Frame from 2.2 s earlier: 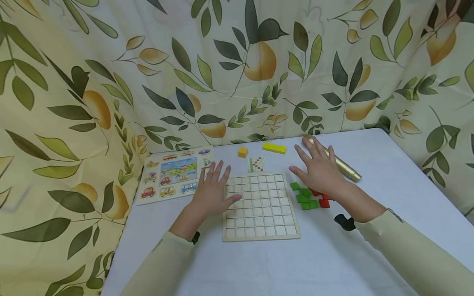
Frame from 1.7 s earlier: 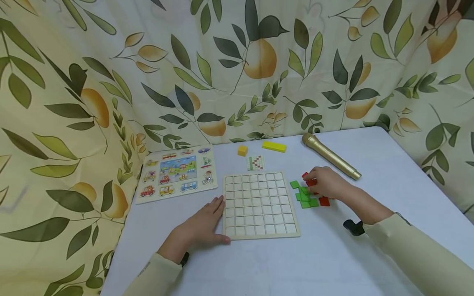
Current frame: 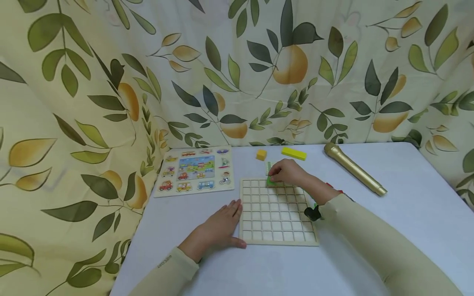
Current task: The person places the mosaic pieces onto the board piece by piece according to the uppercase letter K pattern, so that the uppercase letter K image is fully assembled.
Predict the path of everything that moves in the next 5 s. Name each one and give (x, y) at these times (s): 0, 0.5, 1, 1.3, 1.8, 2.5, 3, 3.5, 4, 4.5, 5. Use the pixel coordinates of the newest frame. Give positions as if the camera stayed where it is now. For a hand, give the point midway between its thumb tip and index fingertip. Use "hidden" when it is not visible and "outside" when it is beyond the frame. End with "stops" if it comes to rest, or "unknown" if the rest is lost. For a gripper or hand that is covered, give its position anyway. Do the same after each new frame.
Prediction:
green square tile: (270, 183) (256, 182) stops
green square tile: (314, 194) (314, 194) (314, 194) (314, 194) (314, 194) (314, 194) (313, 193) (302, 185) (280, 183) (259, 189) (255, 190)
right hand: (278, 179) (263, 180) (261, 181) (261, 182) (289, 171) (320, 193) (320, 193) (310, 183) (288, 182) (266, 186) (262, 189)

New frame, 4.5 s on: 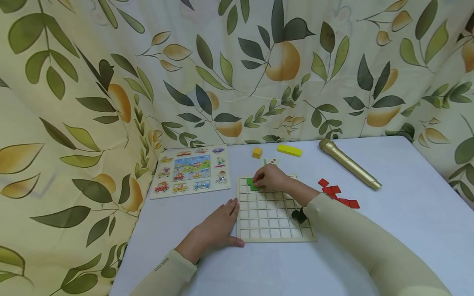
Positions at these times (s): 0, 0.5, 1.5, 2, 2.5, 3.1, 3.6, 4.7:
green square tile: (318, 197) (318, 197) (318, 197) (318, 196) (314, 195) (295, 187) (265, 189) (253, 196)
right hand: (262, 184) (258, 187) (312, 183) (324, 196) (320, 196) (301, 183) (271, 185) (259, 193)

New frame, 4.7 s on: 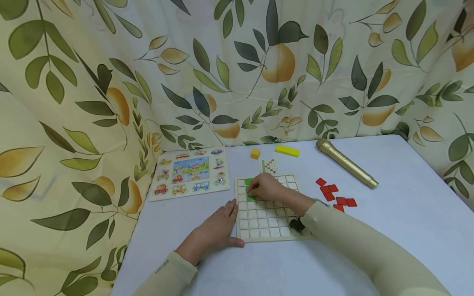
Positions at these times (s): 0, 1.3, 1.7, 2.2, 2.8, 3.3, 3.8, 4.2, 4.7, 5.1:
green square tile: hidden (314, 202) (308, 201) (277, 195) (253, 203) stops
right hand: (258, 193) (323, 204) (316, 198) (286, 192) (262, 200) (260, 202) (260, 204) (266, 199) (300, 193) (318, 198)

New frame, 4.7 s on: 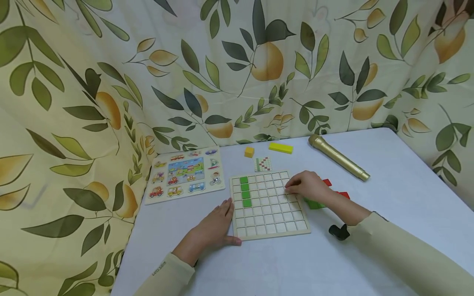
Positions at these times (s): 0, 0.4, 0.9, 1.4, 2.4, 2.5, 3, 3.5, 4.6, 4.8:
green square tile: (309, 201) (309, 199) (308, 197) (303, 197) (265, 200) (261, 202) (250, 209) stops
right hand: (293, 189) (311, 193) (313, 198) (309, 194) (272, 197) (268, 199) (258, 207) (255, 209) (266, 202) (280, 198)

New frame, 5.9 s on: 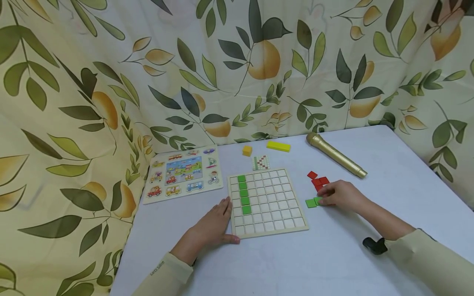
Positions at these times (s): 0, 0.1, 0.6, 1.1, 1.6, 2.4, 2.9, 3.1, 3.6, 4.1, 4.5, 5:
green square tile: (318, 201) (317, 201) (318, 200) (310, 191) (290, 194) (261, 206) (250, 215) (249, 216) stops
right hand: (326, 200) (326, 200) (326, 200) (318, 191) (298, 192) (269, 204) (258, 213) (256, 215) (255, 217) (255, 217) (269, 206) (304, 198)

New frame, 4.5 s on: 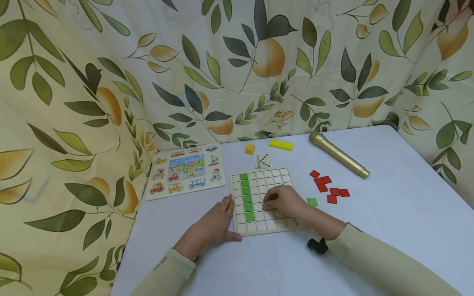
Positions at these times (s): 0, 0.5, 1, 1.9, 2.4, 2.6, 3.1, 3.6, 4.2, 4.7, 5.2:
green square tile: (312, 201) (312, 201) (312, 201) (309, 200) (297, 196) (287, 200) (266, 211) (255, 220) (252, 226) stops
right hand: (272, 204) (307, 197) (319, 199) (317, 198) (304, 195) (295, 197) (274, 208) (262, 217) (259, 223) (258, 225) (271, 212)

